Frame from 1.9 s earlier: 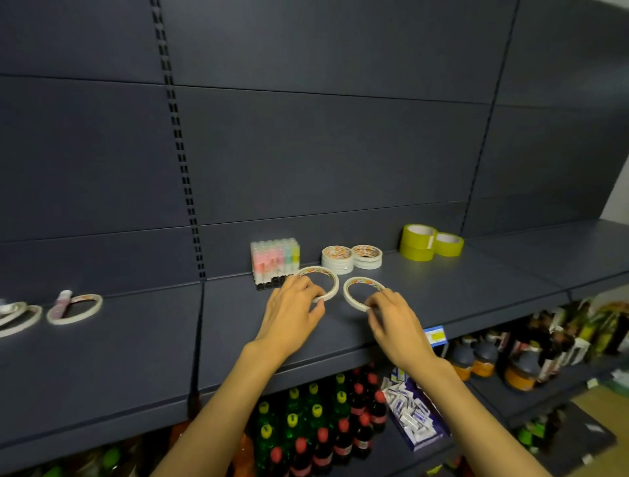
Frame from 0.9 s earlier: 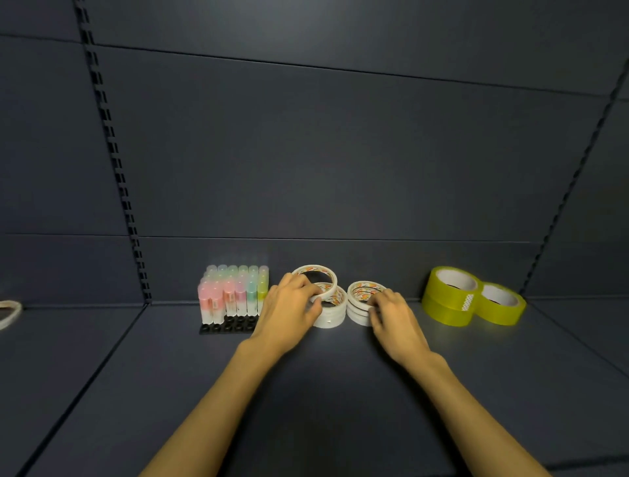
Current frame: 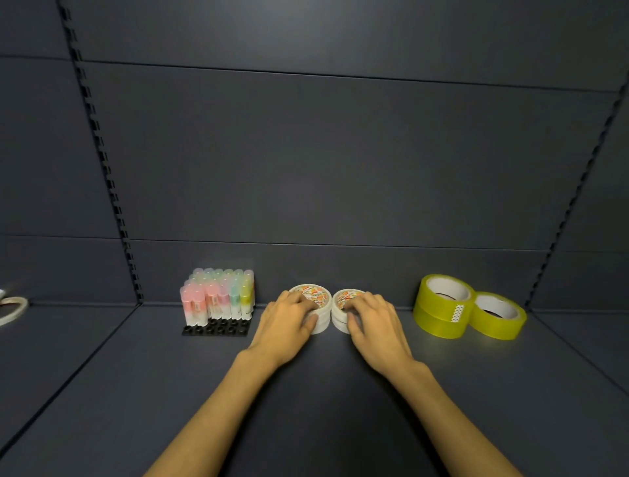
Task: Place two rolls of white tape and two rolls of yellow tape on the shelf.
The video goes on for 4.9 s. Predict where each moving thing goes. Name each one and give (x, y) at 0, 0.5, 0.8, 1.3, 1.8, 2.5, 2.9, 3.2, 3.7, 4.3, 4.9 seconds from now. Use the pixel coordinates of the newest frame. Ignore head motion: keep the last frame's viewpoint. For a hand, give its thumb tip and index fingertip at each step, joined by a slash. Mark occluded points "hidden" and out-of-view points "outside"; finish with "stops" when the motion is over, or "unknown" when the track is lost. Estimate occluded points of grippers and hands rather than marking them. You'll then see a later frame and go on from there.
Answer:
left hand: (315, 313)/(316, 306) (237, 323)/(236, 304) (101, 354)/(106, 327) outside outside outside outside outside outside outside outside
right hand: (350, 315)/(346, 309) (267, 320)/(262, 310) (144, 343)/(143, 328) outside outside outside outside outside outside outside outside

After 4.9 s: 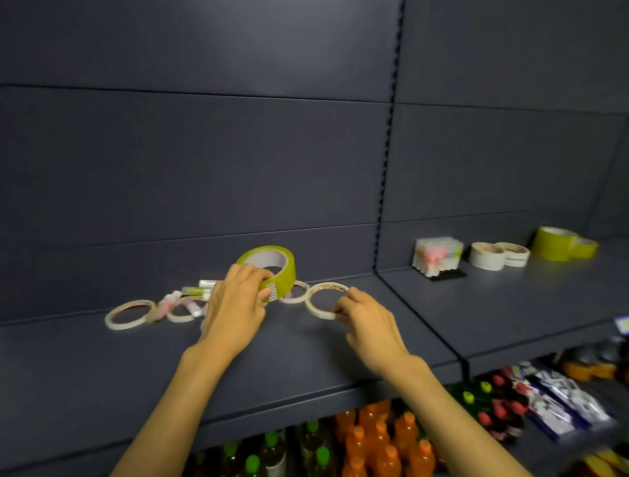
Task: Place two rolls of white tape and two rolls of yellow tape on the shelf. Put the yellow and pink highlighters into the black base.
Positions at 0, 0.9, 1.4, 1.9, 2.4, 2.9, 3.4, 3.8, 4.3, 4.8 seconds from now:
wide yellow tape roll: (266, 272) (490, 258) (496, 236) (506, 228) (556, 217) (606, 216) (594, 232) (596, 232) (596, 232) hidden
thin white tape roll: (328, 300) (532, 271) (527, 239) (515, 245) (521, 246) stops
left hand: (266, 290)/(270, 279) (489, 273)/(495, 263) (497, 248)/(502, 240) (508, 238)/(510, 231) (558, 225)/(557, 219) (609, 220)/(605, 215) (596, 235)/(590, 234) (609, 225)/(598, 217) (563, 237)/(545, 232) (500, 279)/(477, 266)
right hand: (352, 323)/(339, 314) (551, 283)/(544, 279) (542, 250)/(536, 248) (527, 250)/(519, 250) (569, 236)/(563, 233) outside/(622, 234) outside outside/(623, 235) (569, 238)/(560, 237) (501, 276)/(487, 271)

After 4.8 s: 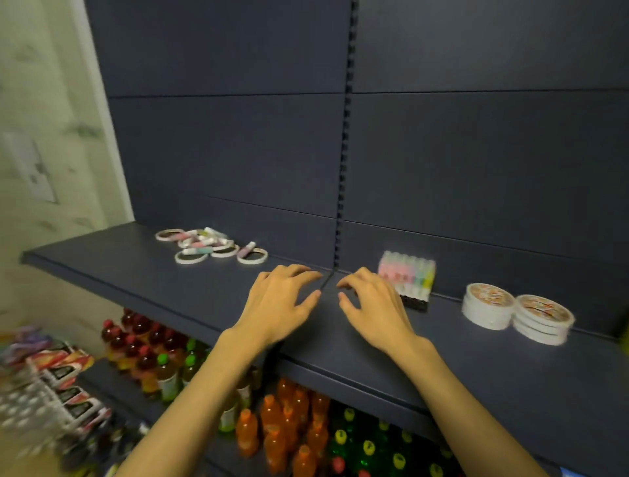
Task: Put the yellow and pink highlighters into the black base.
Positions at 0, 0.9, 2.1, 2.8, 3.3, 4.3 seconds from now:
yellow highlighter: hidden hidden (165, 230) (154, 216) (156, 218) (245, 255)
pink highlighter: (183, 235) (183, 235) (183, 235) (174, 223) (168, 214) (271, 279)
left hand: (319, 290)/(320, 271) (157, 245)/(165, 234) (162, 228)/(163, 238) (150, 213)/(154, 206) (154, 210)/(159, 209) (248, 252)/(242, 243)
right hand: (340, 292)/(338, 284) (193, 246)/(197, 241) (174, 228)/(177, 226) (171, 236)/(171, 234) (164, 209)/(168, 210) (271, 276)/(275, 260)

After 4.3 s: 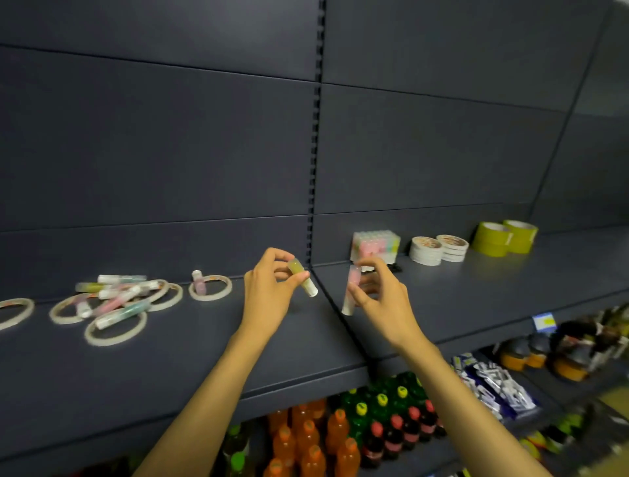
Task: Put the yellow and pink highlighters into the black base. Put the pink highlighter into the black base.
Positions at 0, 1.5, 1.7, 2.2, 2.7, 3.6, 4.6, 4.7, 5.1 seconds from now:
yellow highlighter: (303, 278) (383, 250) (381, 253) stops
pink highlighter: (351, 290) (410, 245) (402, 244) (392, 251) stops
left hand: (306, 274)/(294, 265) (394, 246)/(386, 243) (390, 248)/(383, 244) (377, 253)/(380, 244) (374, 257)/(381, 238) (305, 293)/(289, 273) outside outside outside
right hand: (352, 287)/(355, 268) (410, 245)/(408, 233) (402, 242)/(401, 232) (392, 250)/(391, 240) (392, 257)/(387, 242) (326, 281)/(316, 261) (75, 320)/(68, 296) (64, 309)/(66, 289) (57, 296)/(77, 287)

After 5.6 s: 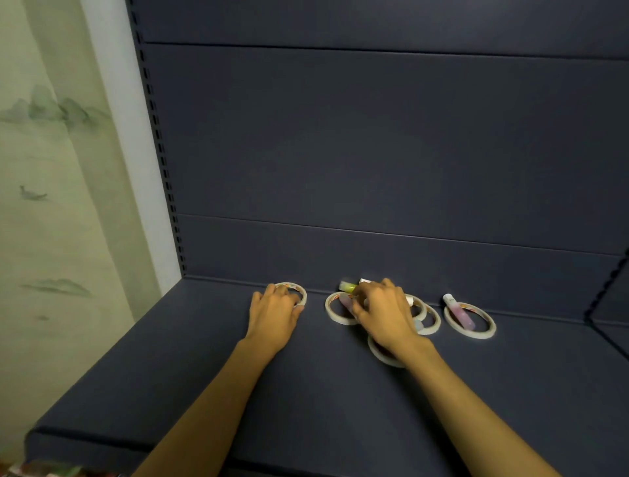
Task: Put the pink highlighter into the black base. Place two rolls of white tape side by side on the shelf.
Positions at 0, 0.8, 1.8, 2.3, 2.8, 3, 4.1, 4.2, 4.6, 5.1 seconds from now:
thin white tape roll: (289, 295) (325, 283) outside outside outside outside outside outside outside outside
purplish pink highlighter: (347, 302) (394, 299) outside outside outside outside outside stops
left hand: (301, 300)/(298, 297) (326, 296)/(325, 293) outside outside outside outside outside outside outside outside
right hand: (347, 295)/(357, 300) (389, 287)/(391, 275) outside outside outside outside outside outside outside outside

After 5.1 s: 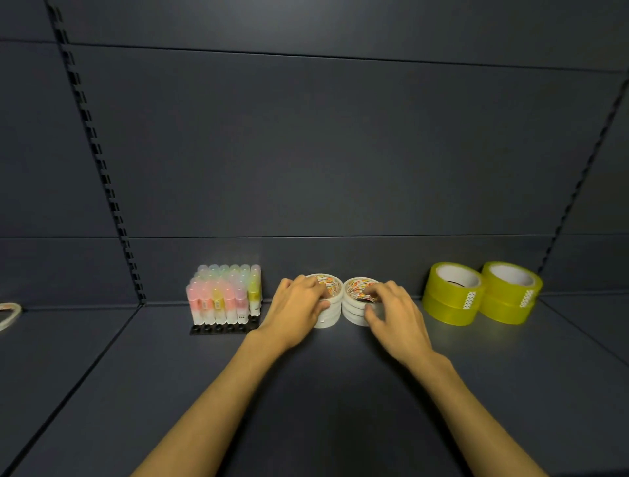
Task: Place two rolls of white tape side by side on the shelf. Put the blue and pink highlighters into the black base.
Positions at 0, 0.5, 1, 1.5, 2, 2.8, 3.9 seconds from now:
left hand: (327, 298)/(325, 295) (289, 295)/(288, 280) (87, 358)/(95, 331) outside outside outside outside
right hand: (367, 308)/(367, 295) (325, 307)/(320, 293) (134, 338)/(136, 322) outside outside outside outside

